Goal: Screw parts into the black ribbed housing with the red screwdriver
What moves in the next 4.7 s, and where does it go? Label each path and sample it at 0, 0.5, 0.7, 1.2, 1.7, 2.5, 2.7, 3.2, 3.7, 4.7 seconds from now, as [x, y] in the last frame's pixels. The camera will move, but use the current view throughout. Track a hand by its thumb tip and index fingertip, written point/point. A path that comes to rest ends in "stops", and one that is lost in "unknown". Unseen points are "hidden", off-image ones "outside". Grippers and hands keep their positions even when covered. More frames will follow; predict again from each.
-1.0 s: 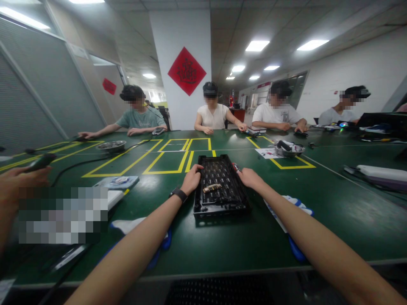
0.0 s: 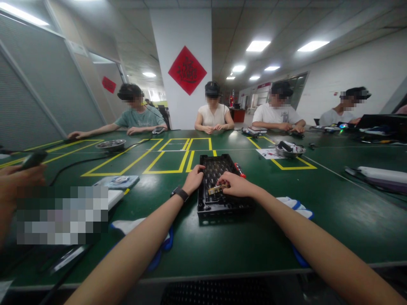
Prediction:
small tan circuit board: [216, 190] [215, 190] [216, 190] [213, 197] [215, 205] stops
right hand: [225, 191]/[219, 186] [219, 189]/[220, 189] [220, 187]/[221, 188] [221, 197]/[214, 192] [222, 207]/[219, 204] stops

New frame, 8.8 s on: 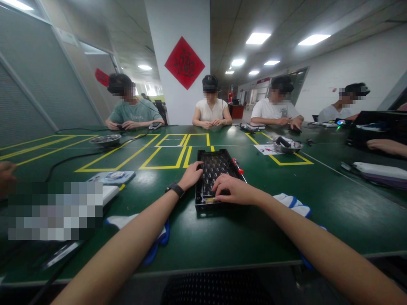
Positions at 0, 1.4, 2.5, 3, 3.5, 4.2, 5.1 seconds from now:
right hand: [217, 201]/[217, 201] [217, 202]/[218, 201] [218, 201]/[218, 201] [218, 201]/[217, 201] [229, 157]/[224, 160] [212, 176]/[212, 176] [239, 150]/[238, 147]

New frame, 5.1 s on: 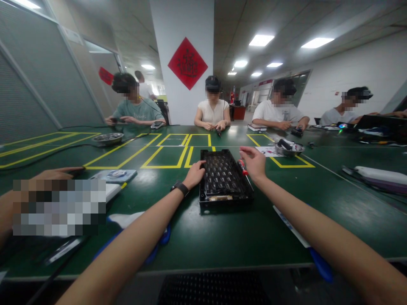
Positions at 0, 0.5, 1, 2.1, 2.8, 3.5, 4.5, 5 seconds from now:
red and black screwdriver: [244, 169] [244, 169] [244, 169] [244, 169] [244, 169] [242, 169] [233, 154] [237, 154]
left hand: [202, 170]/[206, 162] [202, 168]/[206, 162] [202, 169]/[206, 162] [202, 169]/[206, 162] [202, 169]/[206, 162] [203, 169]/[204, 160] [219, 176]/[219, 178] [221, 184]/[222, 185]
right hand: [241, 151]/[240, 148] [211, 175]/[210, 172] [212, 181]/[213, 179] [210, 192]/[209, 193] [210, 195]/[211, 198] [238, 166]/[241, 167] [230, 159]/[227, 159] [231, 161]/[225, 160]

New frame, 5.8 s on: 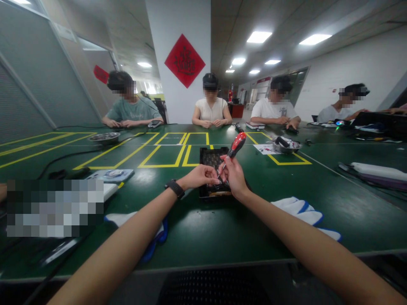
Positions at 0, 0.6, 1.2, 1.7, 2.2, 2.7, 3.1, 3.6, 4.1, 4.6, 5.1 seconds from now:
left hand: [219, 184]/[217, 181] [218, 186]/[219, 183] [218, 184]/[219, 182] [218, 184]/[218, 183] [221, 175]/[216, 174] unknown

